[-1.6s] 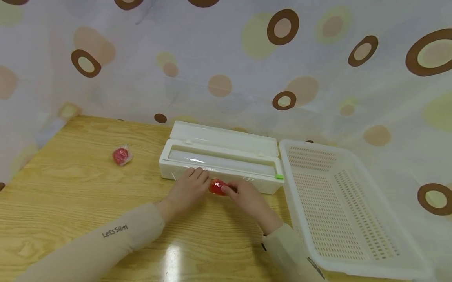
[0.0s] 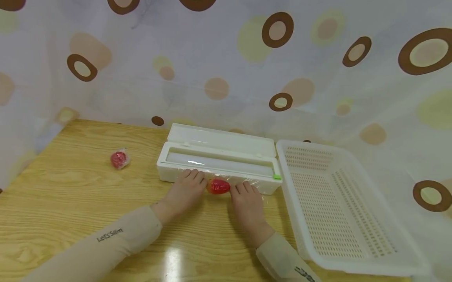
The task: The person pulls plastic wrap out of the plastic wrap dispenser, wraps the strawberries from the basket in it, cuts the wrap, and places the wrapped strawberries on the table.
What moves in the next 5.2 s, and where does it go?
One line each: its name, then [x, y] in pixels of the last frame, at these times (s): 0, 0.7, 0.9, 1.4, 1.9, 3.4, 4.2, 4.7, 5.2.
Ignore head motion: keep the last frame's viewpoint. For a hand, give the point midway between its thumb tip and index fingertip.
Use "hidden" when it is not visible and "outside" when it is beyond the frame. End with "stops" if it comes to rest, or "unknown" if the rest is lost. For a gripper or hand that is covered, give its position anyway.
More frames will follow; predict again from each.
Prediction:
clear plastic wrap sheet: [223, 180] [222, 184] [222, 185] [222, 185] [225, 187] [239, 195] [222, 179] stops
white plastic basket: [340, 209] [340, 209] [340, 209] [340, 209] [340, 209] [346, 203] stops
left hand: [207, 181] [210, 189] [210, 189] [210, 192] [210, 192] [241, 178] [279, 178] stops
right hand: [240, 188] [237, 192] [236, 193] [236, 196] [255, 189] [274, 189] stops

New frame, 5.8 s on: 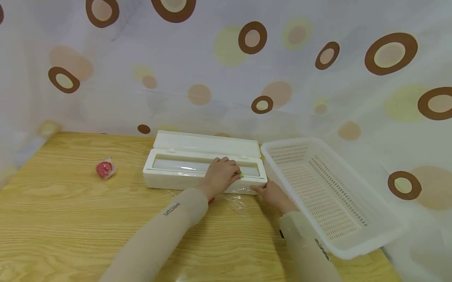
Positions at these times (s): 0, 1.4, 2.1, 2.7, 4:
clear plastic wrap sheet: [227, 198] [213, 191] [212, 191] [212, 191] [210, 194]
green slide cutter: [241, 176] hidden [158, 169] [151, 168] [149, 167]
right hand: [259, 188] [259, 189] [259, 186] [259, 189] [248, 193]

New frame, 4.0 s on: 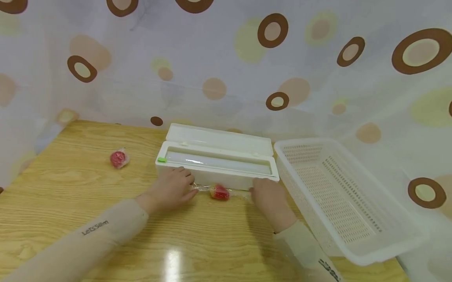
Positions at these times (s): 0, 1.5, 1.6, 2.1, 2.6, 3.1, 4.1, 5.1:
red and yellow strawberry: [220, 193] [216, 186] [211, 181] [211, 179] [213, 183] [212, 180] [213, 177] [170, 165]
clear plastic wrap sheet: [220, 190] [214, 184] [210, 181] [211, 178] [213, 182] [212, 178] [213, 173] [170, 161]
left hand: [200, 189] [219, 175] [217, 170] [215, 167] [216, 171] [217, 170] [216, 170] [174, 153]
right hand: [259, 192] [220, 187] [221, 185] [222, 186] [227, 177] [222, 172] [215, 175] [199, 172]

